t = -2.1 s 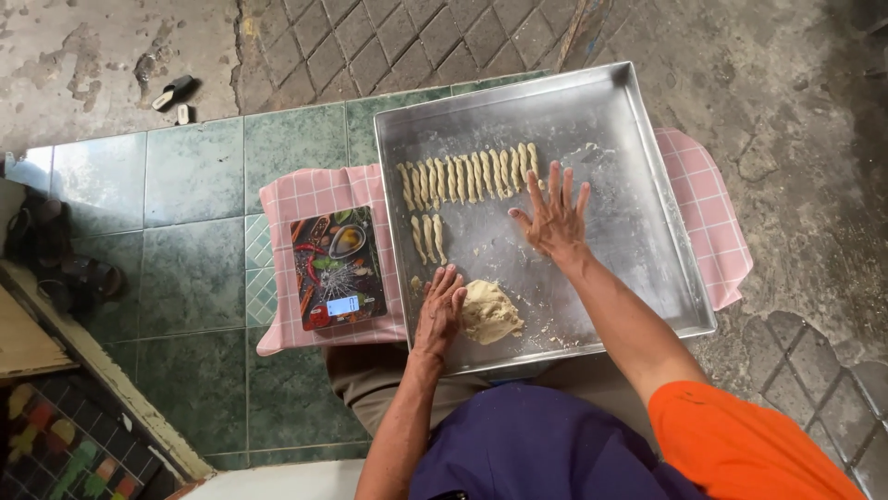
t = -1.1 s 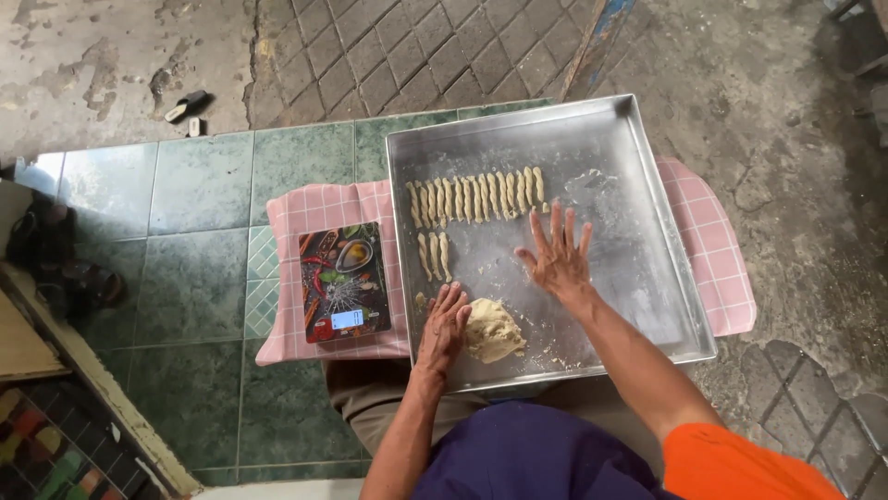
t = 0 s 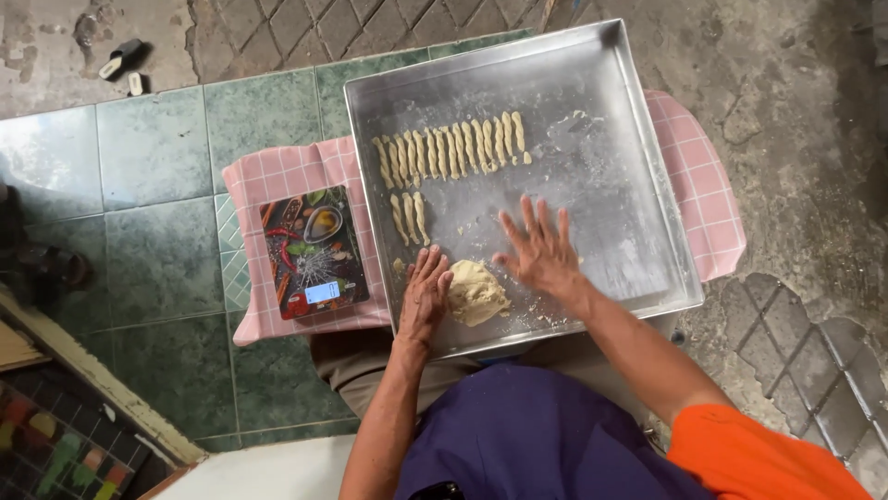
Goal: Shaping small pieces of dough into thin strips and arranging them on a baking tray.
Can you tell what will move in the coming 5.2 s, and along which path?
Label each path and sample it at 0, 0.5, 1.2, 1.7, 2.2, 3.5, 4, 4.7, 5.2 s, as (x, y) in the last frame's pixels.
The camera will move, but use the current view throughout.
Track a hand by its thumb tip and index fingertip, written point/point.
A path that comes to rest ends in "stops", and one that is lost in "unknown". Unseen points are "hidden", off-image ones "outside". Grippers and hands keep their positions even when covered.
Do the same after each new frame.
right hand: (491, 252)/(500, 206) (494, 248)/(501, 205) (488, 245)/(494, 203) (495, 198)/(500, 158) (514, 239)/(528, 193) (512, 244)/(523, 197) (527, 179)/(541, 142) (487, 242)/(495, 194) (495, 198)/(507, 157)

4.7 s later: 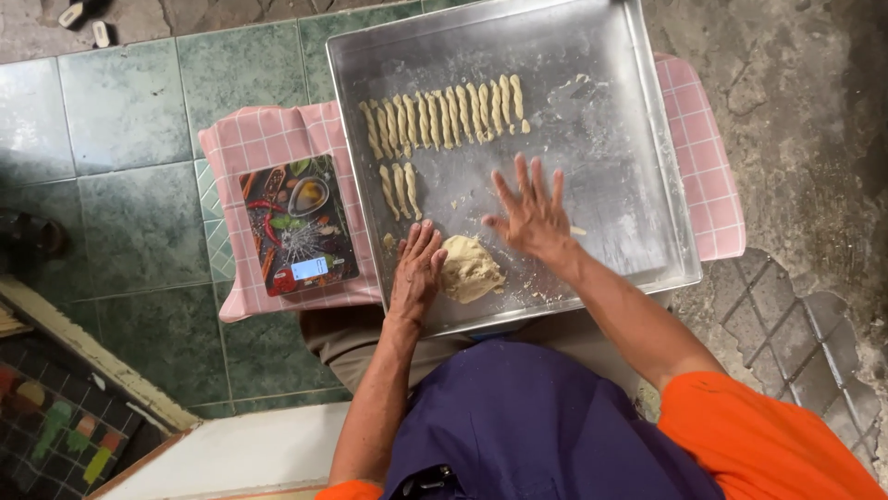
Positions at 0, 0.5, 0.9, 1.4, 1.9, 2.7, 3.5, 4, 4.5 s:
thin dough strip: (544, 226) (534, 206) (544, 225) (541, 215) (538, 206) (540, 202) (545, 215) (549, 207) (545, 197)
right hand: (481, 217)/(491, 165) (491, 169)/(504, 125) (485, 210)/(499, 159) (501, 211)/(512, 162) (513, 167)/(527, 119) (519, 165)/(535, 116) (508, 194)/(534, 155) (519, 157)/(546, 122) (545, 150)/(559, 122)

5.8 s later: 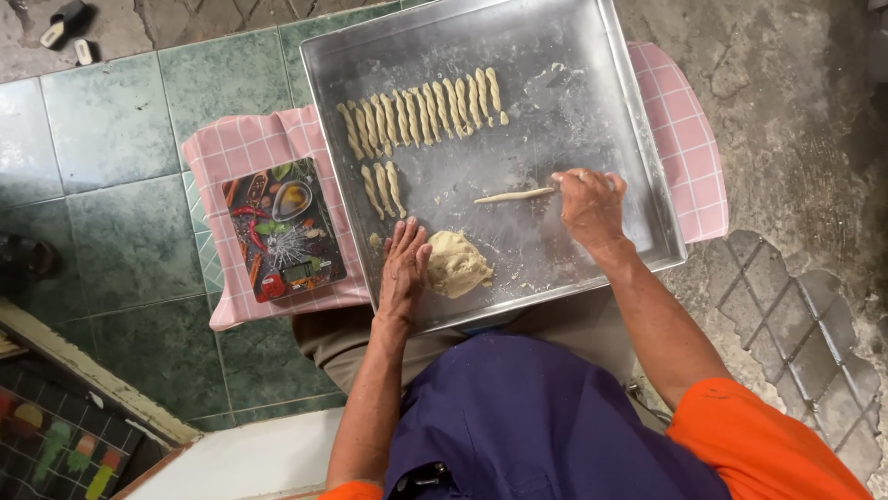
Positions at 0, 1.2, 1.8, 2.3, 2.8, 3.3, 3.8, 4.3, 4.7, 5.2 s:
thin dough strip: (518, 194) (500, 185) (507, 206) (508, 199) (511, 191) (508, 180) (512, 192) (515, 205) (513, 189) (514, 185)
right hand: (562, 184)/(559, 184) (470, 152)/(485, 109) (468, 200)/(476, 147) (500, 226)/(515, 182) (483, 225)/(510, 181) (480, 207)/(508, 162) (486, 225)/(512, 185) (490, 253)/(519, 209) (481, 217)/(511, 176) (488, 211)/(517, 170)

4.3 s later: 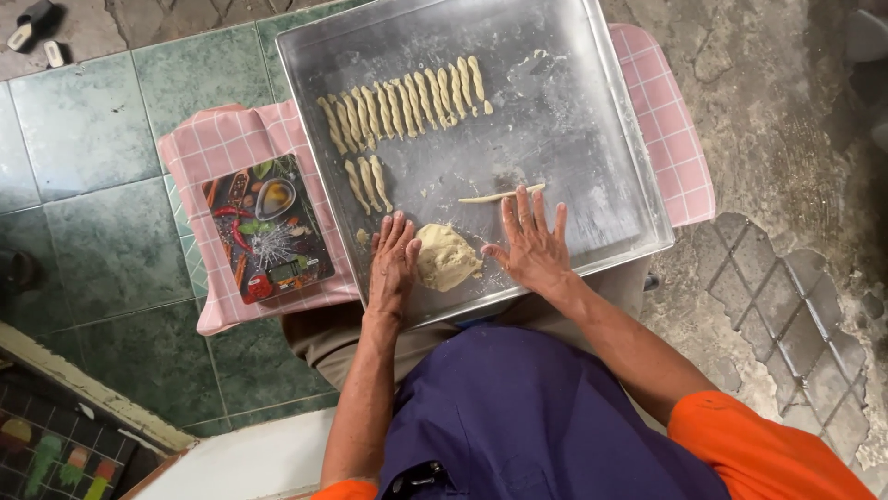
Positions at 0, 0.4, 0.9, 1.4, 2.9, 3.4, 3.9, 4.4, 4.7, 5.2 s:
thin dough strip: (502, 196) (500, 180) (501, 176) (506, 201) (503, 203) stops
right hand: (480, 245)/(506, 200) (469, 209)/(497, 167) (475, 203)/(504, 160) (486, 247)/(511, 201) (472, 246)/(497, 198) (492, 248)/(519, 204) (494, 258)/(517, 209) (490, 246)/(513, 200) (496, 236)/(521, 191) (489, 255)/(512, 208)

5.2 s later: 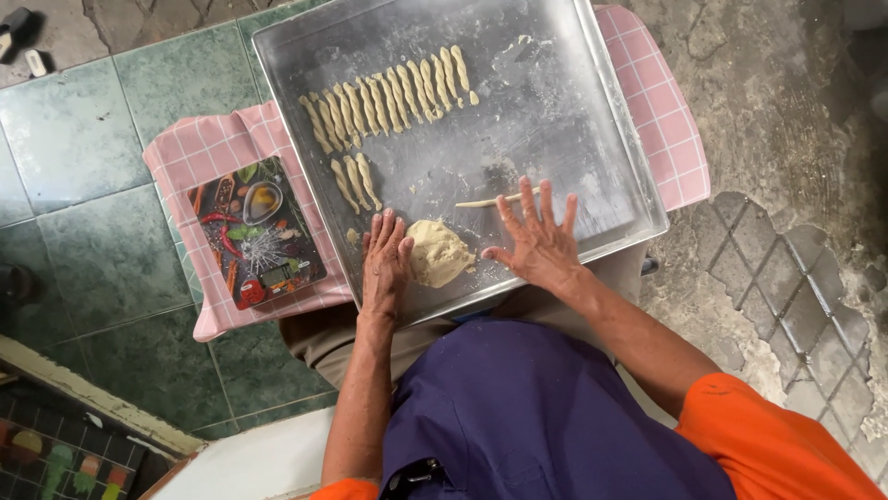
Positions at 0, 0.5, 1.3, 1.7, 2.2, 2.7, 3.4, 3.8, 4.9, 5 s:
thin dough strip: (498, 200) (498, 199) (500, 204) (500, 202) (503, 198) (483, 217) (475, 227) (467, 239) (453, 252) (450, 251)
left hand: (412, 240)/(401, 219) (412, 240)/(401, 220) (412, 241)/(402, 220) (412, 241)/(402, 220) (409, 236)/(400, 215) (461, 229)/(470, 207) (471, 251)/(470, 234) (453, 254)/(454, 240) (435, 269)/(434, 261) (431, 270)/(431, 262)
right hand: (480, 249)/(502, 199) (467, 247)/(491, 196) (511, 209)/(519, 185) (517, 200)/(516, 197) (504, 197)/(504, 197) (495, 203)/(487, 202) (490, 209)/(478, 204) (486, 233)/(481, 223) (472, 240)/(468, 234) (472, 246)/(465, 233)

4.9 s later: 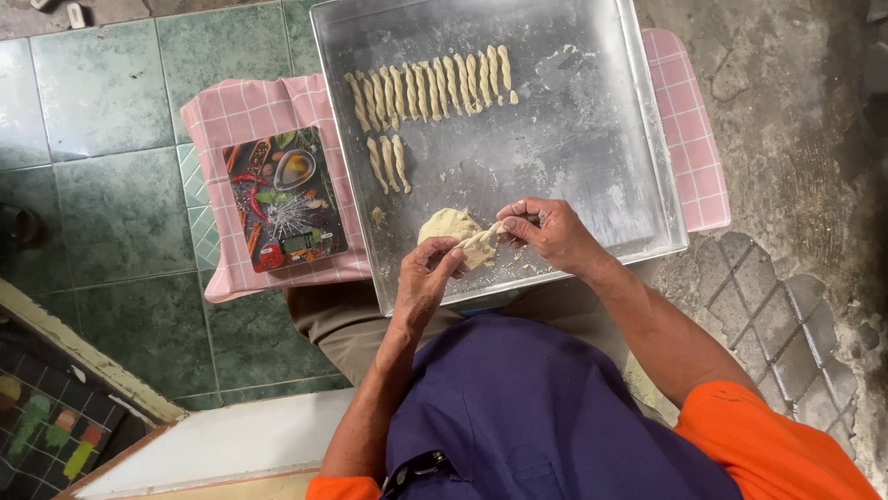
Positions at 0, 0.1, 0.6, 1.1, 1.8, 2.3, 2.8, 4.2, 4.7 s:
thin dough strip: (480, 236) (477, 235) (467, 235) (448, 213) (412, 158) (408, 157) stops
left hand: (461, 250)/(460, 244) (456, 251)/(457, 244) (451, 254)/(449, 240) (433, 233)/(434, 225) (419, 188)/(416, 186) (411, 188)/(413, 192) (411, 189)/(412, 190) (429, 203)/(411, 190) (428, 202)/(411, 188)
right hand: (501, 226)/(496, 220) (500, 232)/(494, 219) (488, 217)/(484, 213) (464, 194)/(462, 195) (409, 139)/(418, 145) (399, 134)/(405, 136) (399, 133)/(405, 130) (393, 128)/(401, 126) (405, 127)/(409, 130)

